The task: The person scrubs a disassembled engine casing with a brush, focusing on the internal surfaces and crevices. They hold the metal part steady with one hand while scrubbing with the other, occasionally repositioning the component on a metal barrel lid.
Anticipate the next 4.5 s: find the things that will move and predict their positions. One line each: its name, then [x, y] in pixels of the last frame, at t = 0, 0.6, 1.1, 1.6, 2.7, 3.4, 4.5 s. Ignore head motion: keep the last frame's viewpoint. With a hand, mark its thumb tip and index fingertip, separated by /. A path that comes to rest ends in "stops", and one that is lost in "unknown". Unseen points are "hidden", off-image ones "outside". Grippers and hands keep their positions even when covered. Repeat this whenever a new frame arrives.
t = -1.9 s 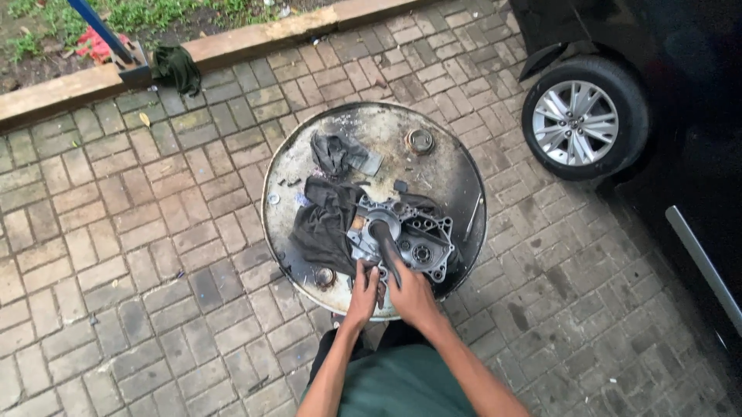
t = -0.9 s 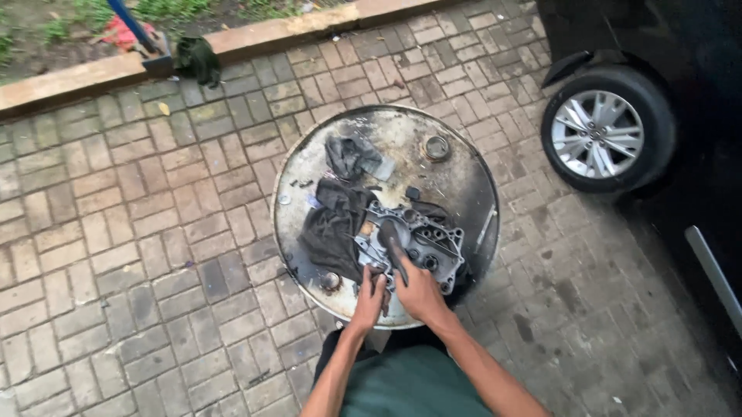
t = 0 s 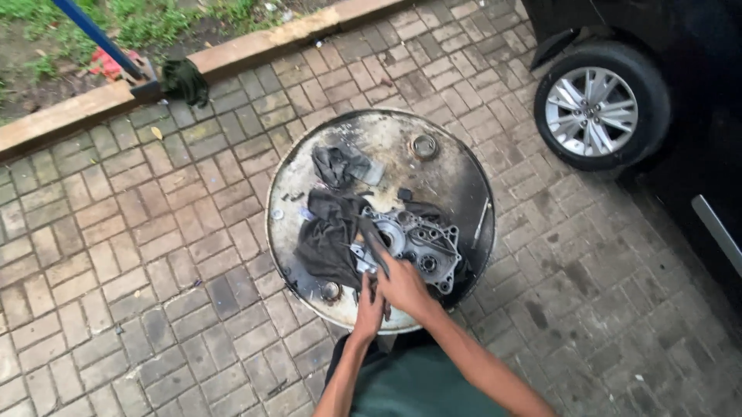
black scrub brush: [373, 244] [389, 257] [405, 245] [403, 269] [379, 252] [397, 274] [380, 255]
right hand: [378, 269]/[372, 252] [394, 287]/[388, 264] [410, 265]/[417, 243] [411, 287]/[407, 274] [389, 272]/[381, 251] [407, 300]/[400, 279] [389, 277]/[383, 251]

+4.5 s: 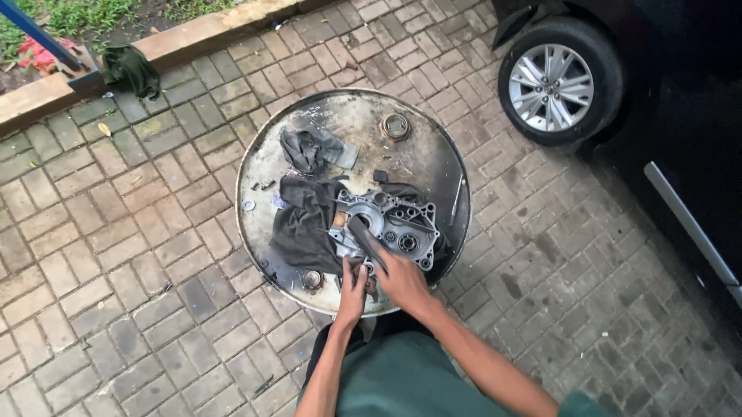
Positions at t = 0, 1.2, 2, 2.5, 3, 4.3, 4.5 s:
black scrub brush: [366, 242] [385, 260] [353, 233] [358, 225] [360, 228] [372, 245] [381, 266]
left hand: [361, 265]/[364, 262] [360, 264]/[363, 257] [360, 265]/[349, 255] [359, 265]/[363, 260] stops
right hand: [378, 263]/[369, 238] [394, 283]/[387, 266] [364, 258]/[357, 236] [368, 246]/[363, 235] [371, 250]/[362, 227] [381, 268]/[375, 241] [388, 290]/[382, 261]

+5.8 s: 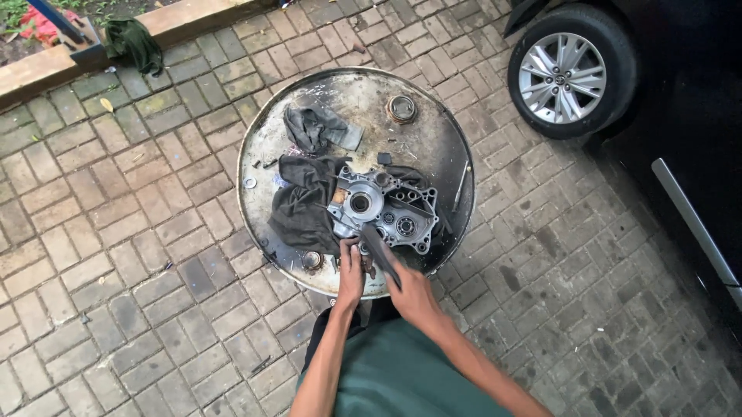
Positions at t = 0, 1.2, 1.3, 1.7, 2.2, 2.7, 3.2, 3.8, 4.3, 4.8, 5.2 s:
black scrub brush: [379, 251] [376, 240] [367, 222] [368, 230] [369, 222] [398, 257] [385, 264] [373, 222] [380, 237] [379, 252] [382, 256]
right hand: [388, 272]/[381, 244] [381, 262]/[382, 245] [373, 246]/[373, 227] [376, 251]/[372, 229] [375, 244]/[371, 214] [403, 285]/[398, 258] [389, 289]/[384, 278] [378, 243]/[375, 217] [381, 259]/[380, 234] [380, 274]/[373, 247] [381, 276]/[380, 260]

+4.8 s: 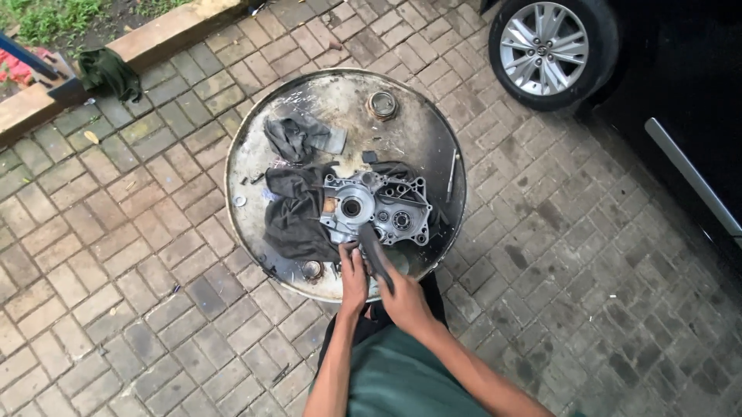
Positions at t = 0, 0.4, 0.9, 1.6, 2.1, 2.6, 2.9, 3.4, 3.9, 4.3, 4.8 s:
black scrub brush: [374, 254] [379, 258] [379, 261] [370, 233] [383, 257] [389, 266] [364, 227] [370, 219] [467, 190] [430, 147] [439, 183]
left hand: [355, 251]/[360, 245] [354, 252]/[361, 246] [354, 251]/[361, 245] [357, 250]/[364, 243] [351, 249]/[358, 242] [353, 250]/[360, 244] [353, 247]/[360, 242] [352, 247]/[359, 240] [381, 253]/[361, 240] [377, 252]/[362, 241] [359, 239]/[350, 215]
right hand: [377, 276]/[368, 250] [379, 278]/[377, 262] [385, 282]/[384, 276] [372, 256]/[369, 235] [390, 278]/[388, 268] [396, 287]/[390, 261] [372, 248]/[367, 227] [373, 242]/[370, 223] [456, 216]/[458, 220] [425, 171]/[432, 172] [437, 204]/[444, 194]

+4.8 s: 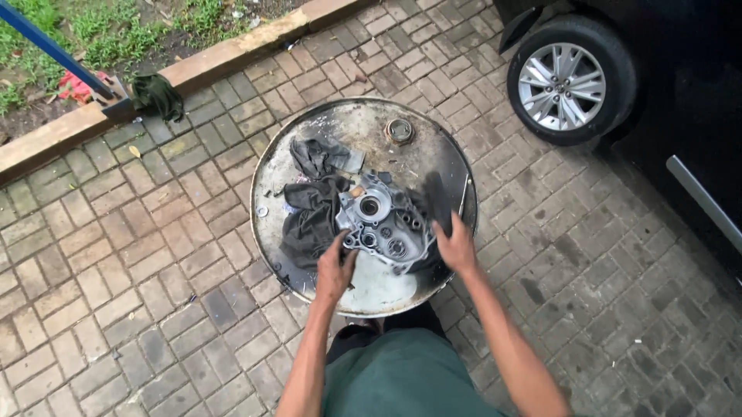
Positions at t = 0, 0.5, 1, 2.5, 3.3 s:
black scrub brush: [438, 203] [401, 261] [358, 201] [354, 203] [346, 201]
silver metal engine casing: [385, 224] [377, 238] stops
left hand: [358, 253]/[351, 230] [343, 216]/[339, 205] [350, 244]/[337, 220] [345, 244]/[343, 222] [344, 246]/[341, 223]
right hand: [435, 222]/[443, 214] [402, 287]/[410, 273] [369, 216]/[368, 195] [365, 218]/[356, 206] [356, 222]/[346, 201]

